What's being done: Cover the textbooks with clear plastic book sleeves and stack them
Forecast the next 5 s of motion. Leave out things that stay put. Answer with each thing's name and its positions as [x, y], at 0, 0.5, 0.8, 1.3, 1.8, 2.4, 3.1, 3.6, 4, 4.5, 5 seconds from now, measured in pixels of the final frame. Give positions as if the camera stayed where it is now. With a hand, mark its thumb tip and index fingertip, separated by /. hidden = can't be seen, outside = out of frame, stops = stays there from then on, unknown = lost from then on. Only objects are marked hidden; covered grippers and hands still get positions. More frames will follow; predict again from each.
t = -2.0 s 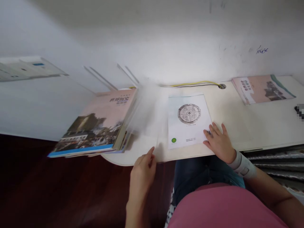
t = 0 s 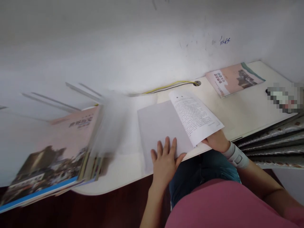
left hand: [184, 153]/[175, 139] [189, 142]/[186, 128] [203, 133]/[210, 127] [200, 138]/[207, 132] [201, 138]/[207, 133] [207, 142]/[212, 137] [197, 103]/[197, 98] [197, 102]/[196, 97] [198, 132]/[198, 116] [201, 133]/[196, 121] [202, 129]/[197, 120]
right hand: [199, 137]/[199, 124] [201, 136]/[199, 124] [218, 128]/[216, 120] [219, 126]/[218, 120] [221, 124]/[218, 120] [215, 129]/[216, 119] [215, 129]/[215, 120] [215, 129]/[215, 120] [219, 127]/[217, 120] [219, 127]/[219, 118] [219, 128]/[219, 118]

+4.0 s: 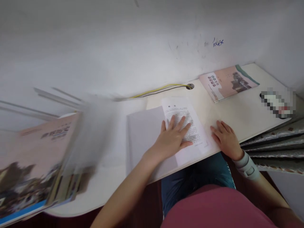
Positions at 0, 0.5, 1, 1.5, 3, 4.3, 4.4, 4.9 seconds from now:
left hand: [191, 140]/[190, 123] [193, 141]/[189, 127] [195, 136]/[190, 126] [204, 142]/[201, 130] [210, 146]/[204, 130] [193, 112]/[191, 103] [187, 119]/[185, 108] [188, 141]/[178, 123]
right hand: [213, 134]/[211, 126] [213, 134]/[213, 124] [213, 135]/[213, 123] [208, 141]/[206, 131] [214, 133]/[217, 121] stops

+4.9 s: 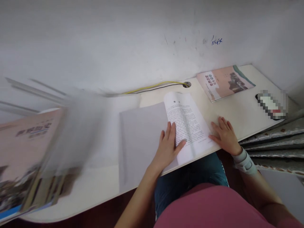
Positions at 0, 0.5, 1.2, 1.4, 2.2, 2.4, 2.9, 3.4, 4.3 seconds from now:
white and green calligraphy textbook: [169, 134] [169, 133] [173, 132] [172, 132] [171, 132] [170, 132] [172, 131] [174, 131] [178, 130]
left hand: [184, 141]/[174, 122] [185, 140]/[177, 123] [160, 138]/[148, 126] [144, 146]/[131, 135] [131, 148]/[119, 138] [132, 148]/[120, 138] [132, 147]/[119, 138] [132, 147]/[121, 137] [132, 147]/[125, 138]
right hand: [209, 135]/[212, 123] [209, 135]/[212, 123] [211, 135]/[211, 124] [199, 141]/[195, 131] [196, 140]/[195, 129] [184, 149]/[185, 134] [190, 146]/[192, 132] [190, 144]/[191, 131] [192, 142]/[194, 129]

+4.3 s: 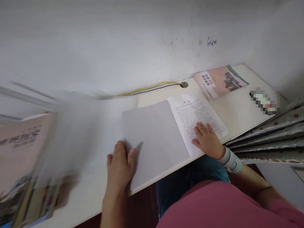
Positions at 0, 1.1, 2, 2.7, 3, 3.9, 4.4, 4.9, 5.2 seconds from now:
white and green calligraphy textbook: [178, 129] [180, 130] [193, 124] [196, 123] [192, 126] [193, 122] [192, 126] [186, 126] [185, 129]
clear plastic book sleeve: [168, 134] [168, 134] [168, 134] [168, 134] [176, 134] [172, 134] [179, 132] [182, 129] [182, 130]
left hand: [131, 150]/[122, 141] [162, 115]/[156, 103] [181, 144]/[174, 133] [179, 143]/[176, 130] [157, 148]/[148, 137] [183, 127]/[186, 136] [156, 144]/[145, 131] [150, 144]/[135, 134] [156, 146]/[141, 135]
right hand: [192, 140]/[194, 128] [203, 130]/[188, 122] [211, 120]/[211, 115] [188, 144]/[178, 130] [174, 150]/[167, 139] [208, 129]/[213, 109] [175, 147]/[168, 133] [162, 153]/[156, 140] [156, 126]/[152, 111]

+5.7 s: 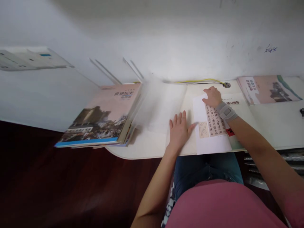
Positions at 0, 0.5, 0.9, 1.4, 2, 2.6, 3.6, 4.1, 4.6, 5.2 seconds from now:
white and green calligraphy textbook: [223, 122] [221, 124] [221, 123] [221, 122] [220, 122] [221, 122] [217, 123] [215, 123] stops
left hand: [194, 125]/[184, 112] [193, 128]/[183, 115] [192, 130]/[184, 118] [191, 129]/[184, 118] [189, 130]/[183, 118] [203, 137]/[200, 126] [206, 140]/[201, 127] [201, 140]/[197, 129] [206, 144]/[204, 133] [203, 147]/[197, 136]
right hand: [204, 99]/[204, 92] [201, 99]/[200, 92] [197, 112]/[195, 104] [198, 147]/[194, 131] [195, 148]/[191, 131] [223, 132]/[222, 121] [221, 134]/[218, 122] stops

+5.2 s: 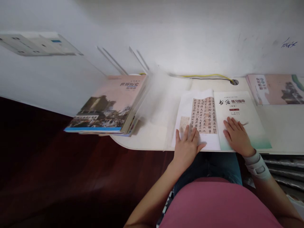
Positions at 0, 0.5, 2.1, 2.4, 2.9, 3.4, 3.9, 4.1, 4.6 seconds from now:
white and green calligraphy textbook: [217, 121] [217, 121] [238, 117] [233, 116] [238, 120] [237, 120] [218, 123] [216, 123] [217, 125]
clear plastic book sleeve: [215, 122] [215, 122] [249, 114] [244, 115] [247, 121] [240, 121] [220, 121] stops
left hand: [204, 145]/[199, 133] [200, 146]/[196, 135] [241, 102]/[239, 95] [240, 121]/[234, 104] [252, 129]/[249, 111] [247, 132]/[246, 114] [199, 112]/[195, 111] [196, 97]/[191, 103] [198, 93]/[193, 94]
right hand: [225, 131]/[224, 122] [225, 131]/[224, 122] [275, 120]/[251, 113] [293, 116]/[261, 111] [270, 111]/[260, 109] [263, 126]/[262, 127] [235, 103]/[235, 101] [240, 105]/[243, 103] [246, 103]/[244, 102]

